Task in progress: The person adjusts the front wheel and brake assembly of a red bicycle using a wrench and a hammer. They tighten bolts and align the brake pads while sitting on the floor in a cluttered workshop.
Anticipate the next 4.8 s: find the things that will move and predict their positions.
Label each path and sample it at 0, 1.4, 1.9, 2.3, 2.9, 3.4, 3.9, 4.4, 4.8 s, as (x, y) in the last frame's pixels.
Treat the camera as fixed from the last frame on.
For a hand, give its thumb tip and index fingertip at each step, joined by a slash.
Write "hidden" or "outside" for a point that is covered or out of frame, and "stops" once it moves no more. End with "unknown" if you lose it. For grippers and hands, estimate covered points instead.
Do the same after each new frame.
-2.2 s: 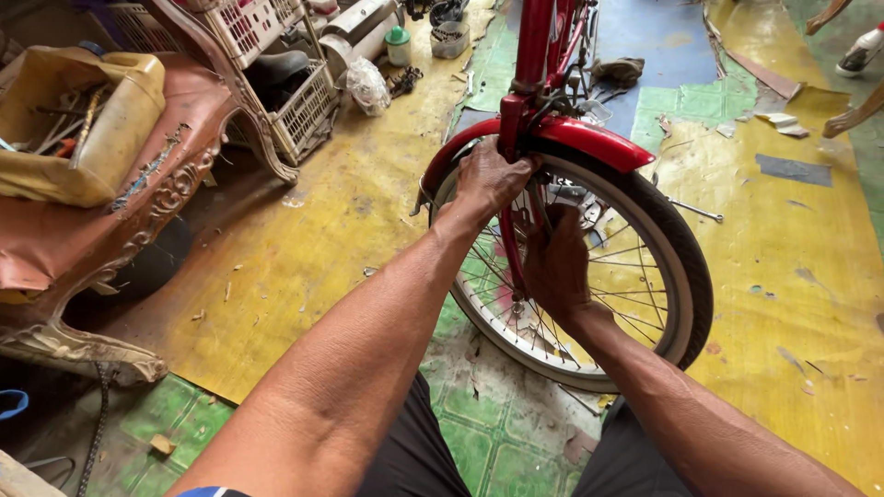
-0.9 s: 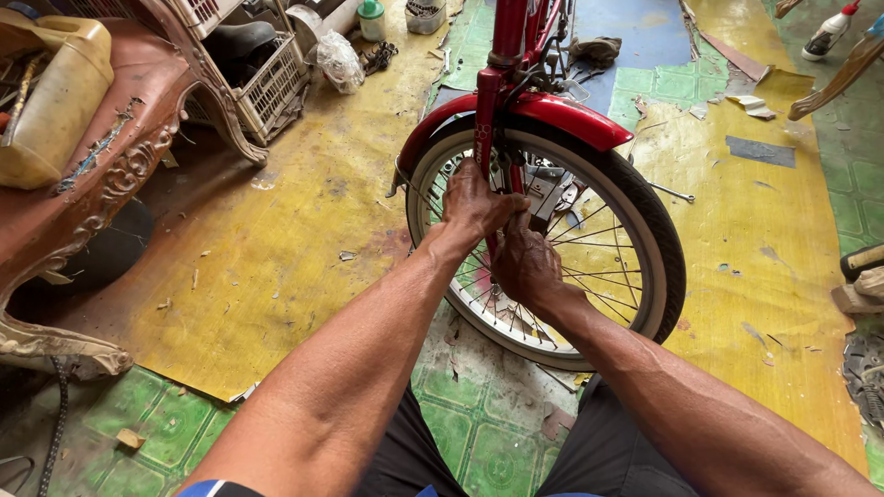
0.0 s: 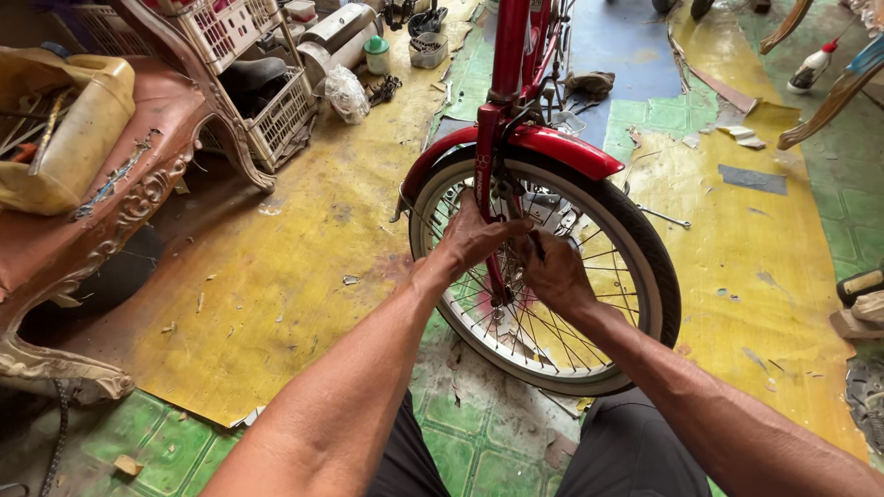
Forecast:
small metal wrench: (535, 243) (508, 204) (514, 214) (506, 210) (509, 199) (500, 196) (497, 196) stops
left hand: (534, 230)/(484, 192) (485, 133)/(489, 175) (476, 138)/(496, 171) (470, 138)/(486, 175) (467, 138)/(488, 172) (466, 141)/(487, 173) stops
right hand: (523, 240)/(523, 261) (518, 201)/(510, 243) (510, 190)/(535, 237) (510, 215)/(513, 229) (512, 224)/(535, 232) (499, 228)/(525, 230) (504, 219)/(530, 231) (503, 214)/(530, 225) (502, 211)/(533, 223)

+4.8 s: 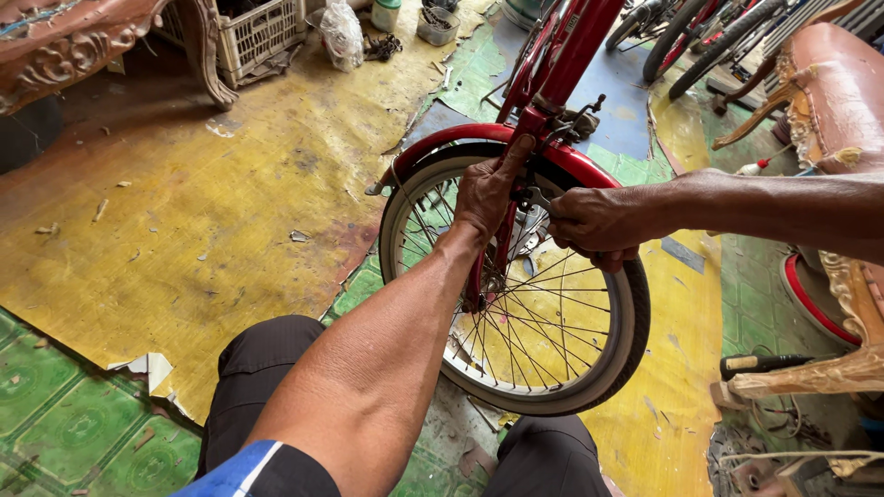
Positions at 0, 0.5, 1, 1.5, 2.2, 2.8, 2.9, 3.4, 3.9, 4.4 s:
small metal wrench: (541, 202) (541, 200) (546, 205) (542, 213) (541, 209) (544, 214) (544, 214) (544, 213) (538, 213) (541, 221)
left hand: (525, 144)/(526, 184) (525, 145)/(529, 179) (532, 143)/(519, 191) (539, 144)/(548, 169) (535, 147)/(537, 181) (522, 158)/(531, 159) (511, 171)/(541, 134) (530, 149)/(537, 168) (541, 145)/(543, 179) (538, 146)/(545, 178)
right hand: (543, 224)/(571, 247) (552, 228)/(582, 243) (547, 219)/(561, 253) (545, 218)/(541, 239) (542, 222)/(538, 252) (543, 226)/(531, 233) (542, 225)/(529, 237) (539, 223)/(523, 233) (534, 225)/(516, 237) (531, 229)/(513, 240)

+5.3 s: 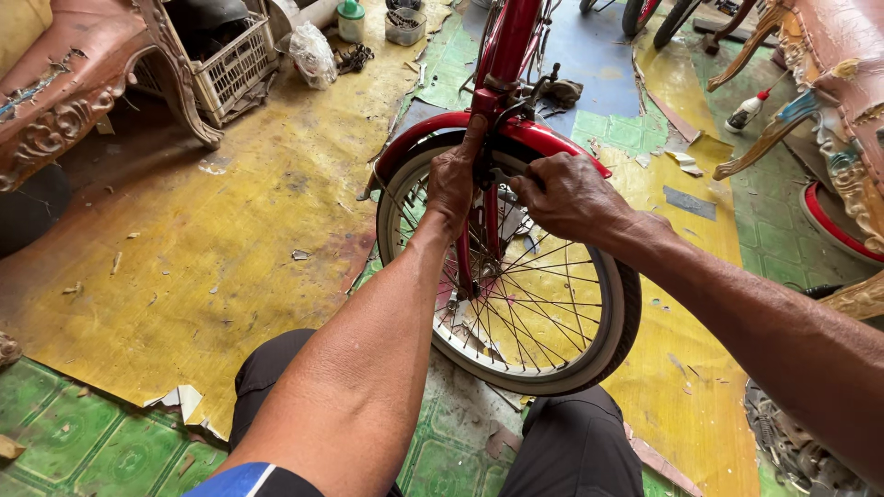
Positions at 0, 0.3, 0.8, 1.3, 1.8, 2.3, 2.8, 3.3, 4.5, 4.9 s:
right hand: (512, 181)/(531, 201) (511, 177)/(533, 200) (507, 185)/(519, 212) (505, 180)/(517, 208) (505, 180)/(508, 202) (503, 185)/(513, 178) (504, 182)/(523, 217) (499, 182)/(513, 209) (488, 180)/(518, 216) (489, 183)/(507, 217)

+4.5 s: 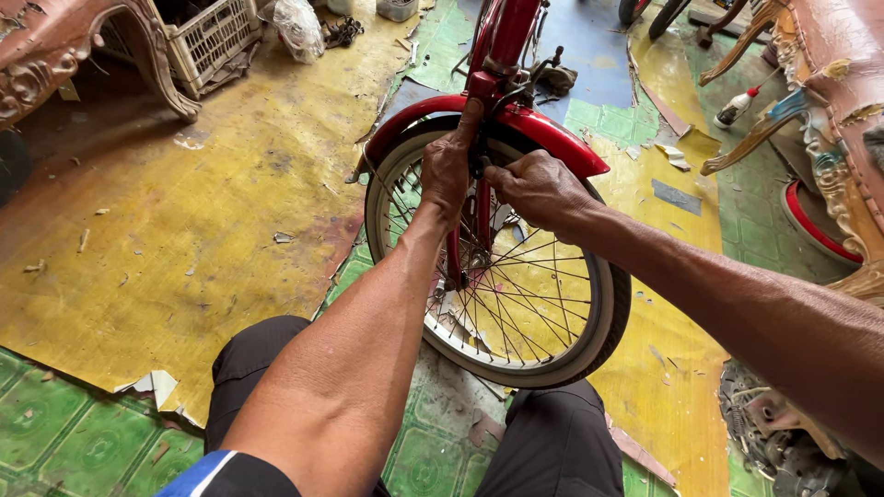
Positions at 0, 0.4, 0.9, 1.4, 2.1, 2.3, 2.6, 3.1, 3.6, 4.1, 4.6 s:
small metal wrench: (486, 164) (485, 164) (486, 166) (486, 168) (488, 171) (491, 170) (492, 185) (515, 197) (492, 203) (498, 197) (499, 188)
left hand: (471, 107)/(490, 134) (473, 104)/(487, 143) (474, 106)/(492, 135) (472, 108)/(489, 138) (493, 116)/(489, 145) stops
right hand: (486, 169)/(515, 208) (486, 171)/(503, 208) (487, 173)/(503, 217) (487, 177)/(489, 216) (484, 175)/(500, 217) (487, 170)/(502, 213) (484, 195)/(520, 232) (504, 197)/(510, 211) (476, 202)/(467, 212) (481, 190)/(479, 210) (490, 195)/(481, 208)

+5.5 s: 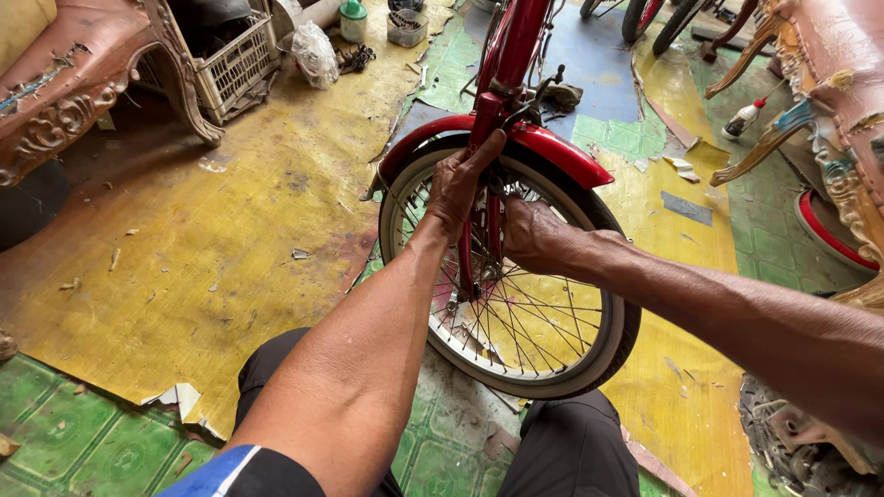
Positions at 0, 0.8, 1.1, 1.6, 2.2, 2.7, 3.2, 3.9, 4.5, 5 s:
small metal wrench: (501, 197) (505, 192) (507, 191) (507, 191) (497, 180) (512, 167) (510, 199) (512, 201) (514, 203) (506, 215)
right hand: (506, 224)/(516, 235) (497, 235)/(528, 243) (504, 216)/(529, 233) (510, 215)/(537, 221) (522, 202)/(542, 194) (519, 191)/(547, 206) (505, 211)/(520, 216) (546, 192)/(555, 190) (522, 215)/(528, 233) (502, 223)/(493, 234)

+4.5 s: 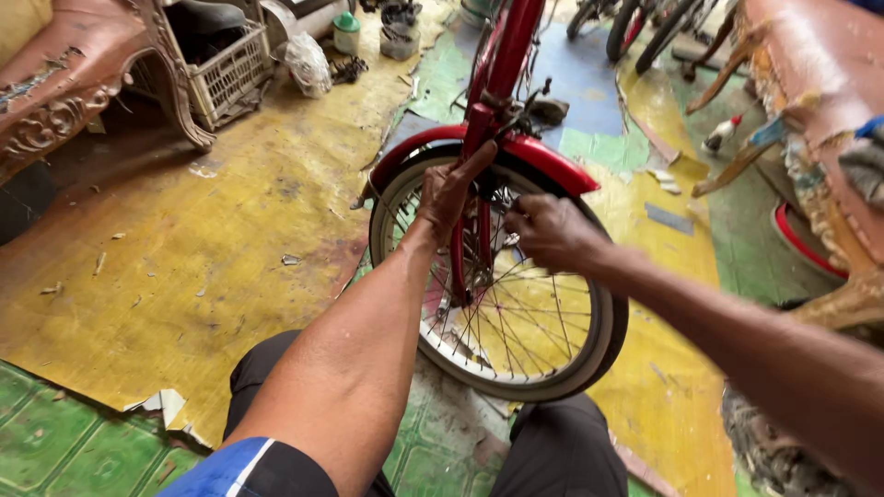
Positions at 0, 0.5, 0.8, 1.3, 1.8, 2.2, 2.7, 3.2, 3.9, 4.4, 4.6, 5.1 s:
small metal wrench: (504, 206) (497, 217) (496, 216) (494, 216) (498, 213) (497, 221) (499, 222) (507, 194) (509, 211) (510, 225) (508, 218) (506, 215)
left hand: (492, 147)/(480, 179) (498, 148)/(486, 178) (500, 148)/(488, 177) (498, 147)/(488, 177) (499, 146)/(485, 178) (501, 147)/(492, 178) (502, 150)/(494, 178) (498, 153)/(497, 172) (491, 151)/(489, 174) (499, 150)/(500, 169) stops
right hand: (511, 217)/(517, 234) (493, 225)/(484, 235) (490, 219)/(481, 230) (481, 205)/(481, 224) (487, 203)/(480, 221) (487, 215)/(471, 230) (487, 214)/(474, 231) (516, 221)/(519, 210) (502, 162)/(530, 156) (506, 233)/(502, 241) (499, 223)/(496, 228) (497, 217)/(496, 220)

